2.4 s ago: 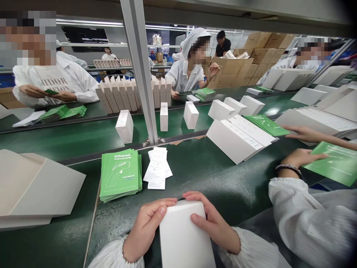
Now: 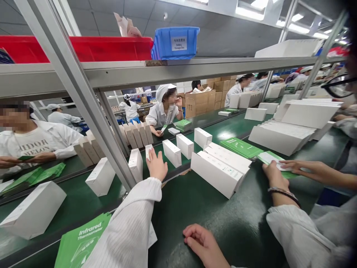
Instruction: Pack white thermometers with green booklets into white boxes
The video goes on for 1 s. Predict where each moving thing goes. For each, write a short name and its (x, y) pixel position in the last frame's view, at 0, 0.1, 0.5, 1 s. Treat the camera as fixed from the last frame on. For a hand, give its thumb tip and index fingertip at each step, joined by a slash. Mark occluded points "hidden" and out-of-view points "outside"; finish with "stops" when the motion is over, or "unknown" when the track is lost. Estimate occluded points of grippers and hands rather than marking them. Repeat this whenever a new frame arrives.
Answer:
white product box: (150, 158) (145, 164) stops
left hand: (166, 162)/(161, 152) (174, 174)/(172, 161) unknown
right hand: (186, 237)/(186, 238) (184, 238)/(185, 238) (185, 240)/(186, 239) (168, 231)/(165, 227)

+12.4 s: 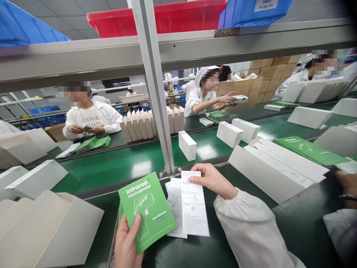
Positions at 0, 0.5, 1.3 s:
green thermometer booklet: (147, 211) (171, 208) (177, 215)
white instruction leaflet: (194, 203) (206, 219) (184, 225)
left hand: (140, 211)/(135, 199) (166, 211)/(159, 196) (175, 217)/(174, 206)
right hand: (189, 180)/(191, 178) (194, 191)/(193, 193) (176, 192)/(180, 199)

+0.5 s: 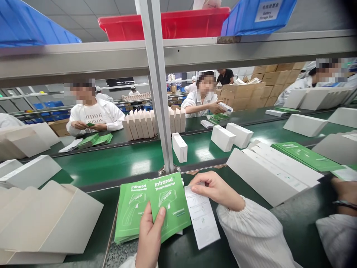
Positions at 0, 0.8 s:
green thermometer booklet: (168, 205) (174, 211)
white instruction leaflet: (201, 215) (180, 221)
left hand: (163, 207)/(158, 193) (172, 213)/(172, 203)
right hand: (191, 188)/(190, 191) (174, 190)/(177, 196)

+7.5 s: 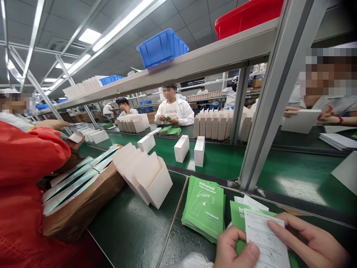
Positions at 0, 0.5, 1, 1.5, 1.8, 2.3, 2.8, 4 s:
green thermometer booklet: hidden hidden (259, 241) (264, 250) (264, 250) (263, 249) (266, 251) (267, 251)
white instruction leaflet: hidden hidden (268, 245) (271, 259) (272, 260) (270, 257) (273, 259) (267, 257)

